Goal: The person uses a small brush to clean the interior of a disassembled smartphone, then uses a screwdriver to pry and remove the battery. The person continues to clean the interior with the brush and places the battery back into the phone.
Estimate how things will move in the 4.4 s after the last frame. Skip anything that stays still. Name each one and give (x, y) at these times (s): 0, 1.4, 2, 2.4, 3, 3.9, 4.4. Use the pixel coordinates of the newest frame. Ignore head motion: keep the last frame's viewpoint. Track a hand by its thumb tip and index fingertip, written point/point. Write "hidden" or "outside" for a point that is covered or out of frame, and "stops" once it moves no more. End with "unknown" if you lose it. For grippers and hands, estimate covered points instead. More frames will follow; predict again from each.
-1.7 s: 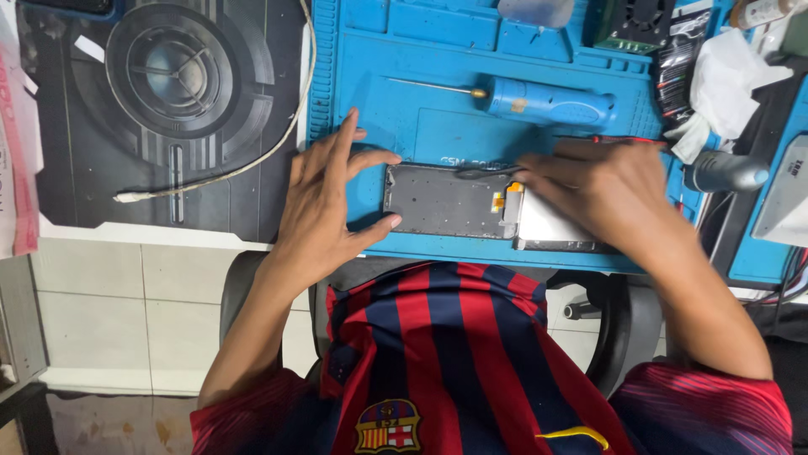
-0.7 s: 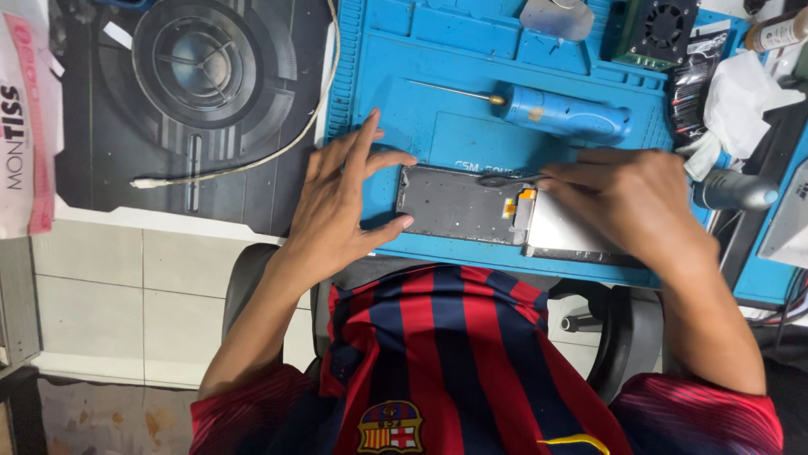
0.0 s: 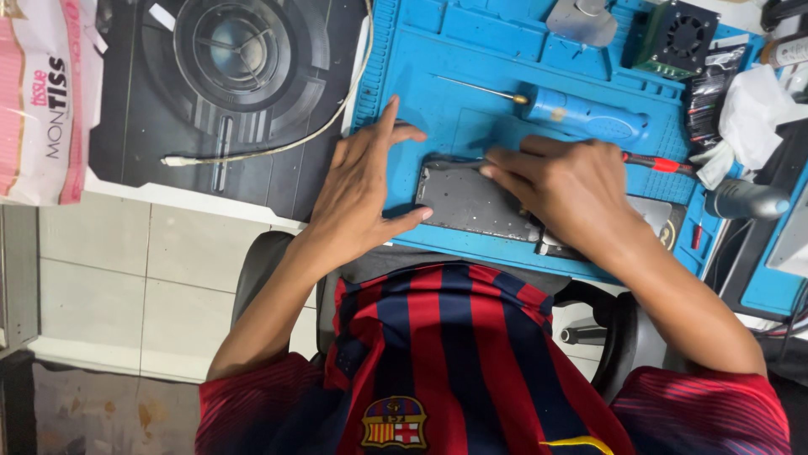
black and red toothbrush: (480, 164) hidden (433, 227) (446, 219) (455, 216) (500, 209) (509, 227)
left hand: (427, 215)/(386, 99) (403, 236)/(408, 124) (410, 227)/(407, 119) (412, 228)/(411, 121) (414, 228)/(418, 124) stops

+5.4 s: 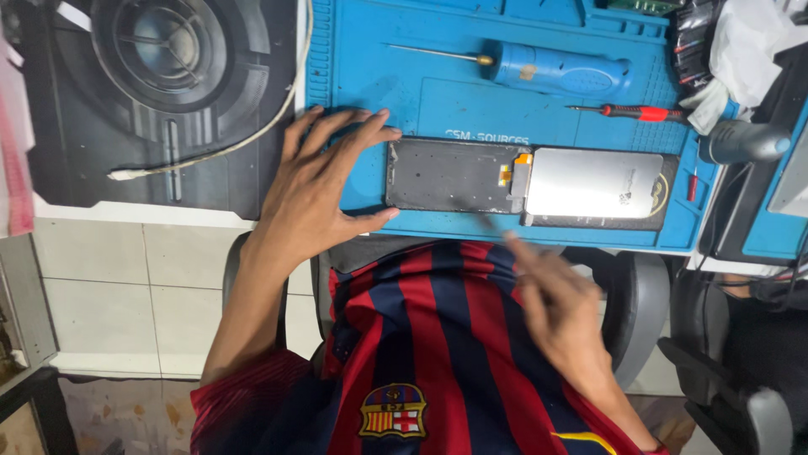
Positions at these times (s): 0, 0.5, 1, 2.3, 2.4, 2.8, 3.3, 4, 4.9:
black and red toothbrush: (502, 233) (523, 230) (468, 235) (477, 256) (483, 264) (517, 247) (493, 198) (459, 175) (417, 215)
right hand: (528, 273)/(516, 234) (533, 274)/(527, 240) (500, 269)/(485, 235) (504, 285)/(489, 250) (509, 287)/(496, 254) (535, 265)/(527, 233) (523, 239)/(509, 193) (484, 218)/(456, 181) (468, 236)/(434, 208)

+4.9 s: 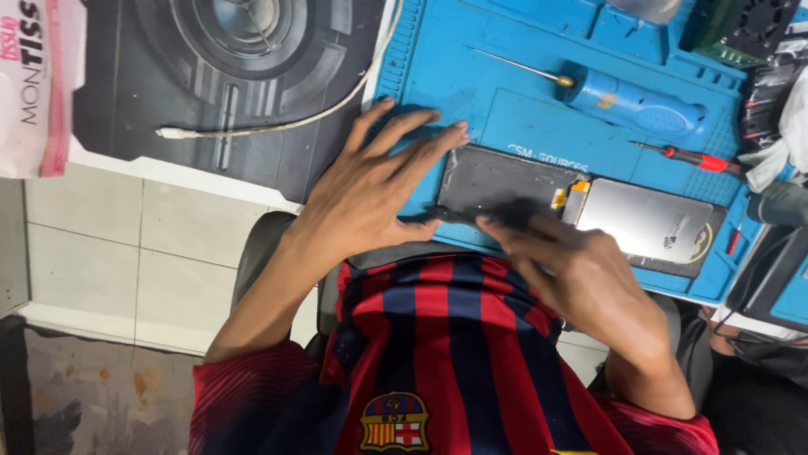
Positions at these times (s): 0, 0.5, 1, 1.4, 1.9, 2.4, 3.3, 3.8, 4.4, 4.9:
black and red toothbrush: (473, 221) (509, 216) (484, 217) (481, 218) (490, 208) (536, 235) hidden hidden (639, 249) (575, 256)
left hand: (440, 226)/(461, 123) (444, 224)/(464, 125) (443, 227)/(466, 125) (446, 225)/(467, 124) (443, 227)/(464, 126) (443, 226)/(465, 125) (448, 224)/(469, 127) (457, 232)/(477, 130) (467, 225)/(491, 131) (465, 222)/(490, 131)
right hand: (521, 250)/(494, 217) (543, 248)/(511, 218) (548, 257)/(503, 212) (552, 261)/(509, 219) (559, 258)/(513, 222) (599, 269)/(553, 228) outside unknown

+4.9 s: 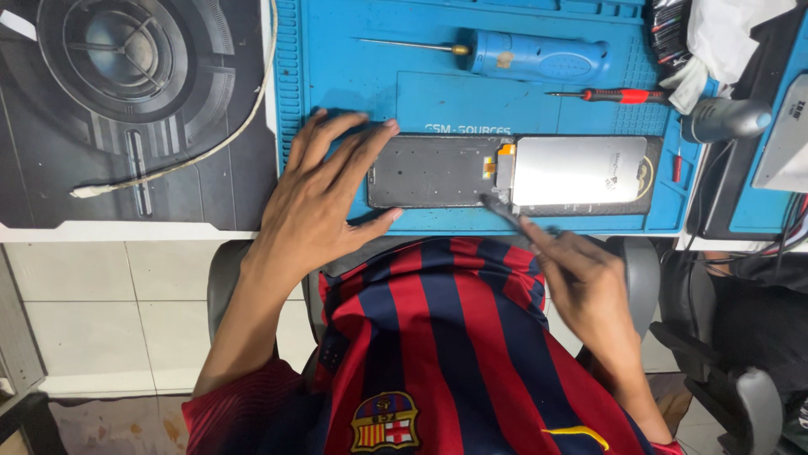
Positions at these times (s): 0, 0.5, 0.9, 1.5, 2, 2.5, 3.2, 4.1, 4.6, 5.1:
black and red toothbrush: (518, 224) (492, 225) (502, 227) (470, 223) (416, 233) (532, 140) (436, 127) (409, 137) (407, 130) (419, 117)
left hand: (398, 216)/(389, 123) (400, 217)/(389, 123) (394, 220)/(386, 122) (385, 218)/(379, 121) (382, 224)/(377, 122) (390, 217)/(366, 112) (391, 212)/(359, 106) (393, 210)/(294, 76) stops
right hand: (535, 250)/(524, 217) (514, 260)/(503, 226) (520, 260)/(511, 223) (492, 255)/(476, 224) (458, 266)/(442, 253) (578, 156)/(544, 135) (485, 145)/(454, 125) (457, 153)/(419, 140) (452, 138)/(425, 131) (463, 136)/(425, 113)

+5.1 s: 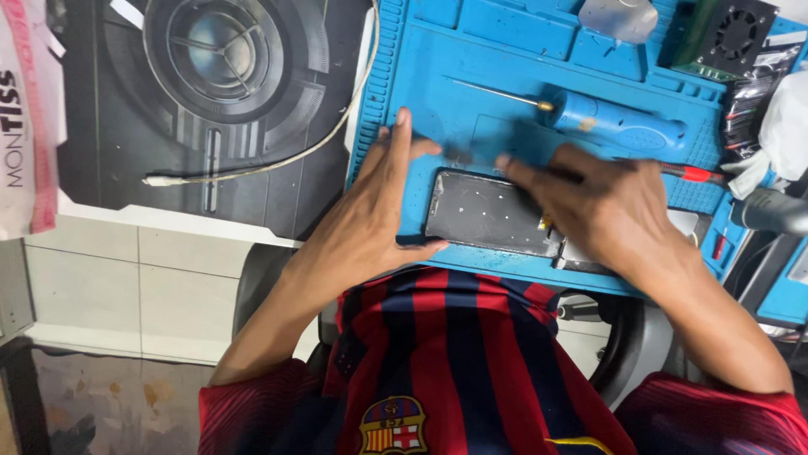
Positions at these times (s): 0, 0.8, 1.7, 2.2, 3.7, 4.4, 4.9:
black and red toothbrush: (494, 162) (533, 179) (526, 188) (459, 239) (549, 253) (543, 253) (558, 230)
left hand: (445, 248)/(398, 113) (446, 248)/(402, 114) (440, 248)/(409, 118) (430, 254)/(411, 123) (437, 248)/(424, 125) stops
right hand: (532, 188)/(503, 162) (573, 208)/(552, 186) (570, 224)/(542, 198) (515, 261)/(468, 234) (599, 289)/(571, 259) (574, 276)/(556, 255) (597, 268)/(577, 240)

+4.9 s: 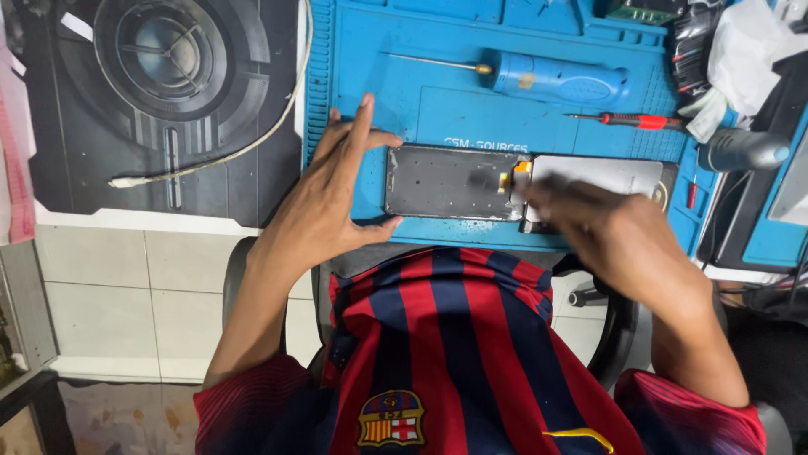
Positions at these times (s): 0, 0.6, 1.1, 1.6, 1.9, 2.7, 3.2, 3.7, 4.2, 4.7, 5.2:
black and red toothbrush: (519, 187) (451, 168) (484, 236) (699, 272) (700, 251) (694, 202) (705, 149) (701, 153) (701, 168) (719, 210) (766, 239)
silver-backed phone display panel: (598, 181) (598, 181) (598, 181) (598, 181) (598, 181) (598, 181) (598, 181) (598, 181) (598, 181) (612, 191) (625, 175)
left hand: (402, 225)/(365, 94) (401, 227)/(366, 98) (398, 226)/(368, 98) (391, 134)/(420, 46) (563, 223)/(626, 141) (559, 226)/(591, 135) (564, 226)/(625, 119) (570, 179)/(636, 116) (592, 218)/(652, 128) (576, 230)/(654, 130) (589, 234)/(682, 109)
right hand: (563, 220)/(536, 192) (487, 197)/(457, 169) (533, 260)/(509, 246) (666, 266)/(685, 280) (681, 258)/(693, 250) (662, 219)/(684, 207) (613, 170)/(713, 137) (692, 161)/(724, 136) (691, 171)/(710, 159) (705, 203)/(713, 193) (744, 222)/(746, 215)

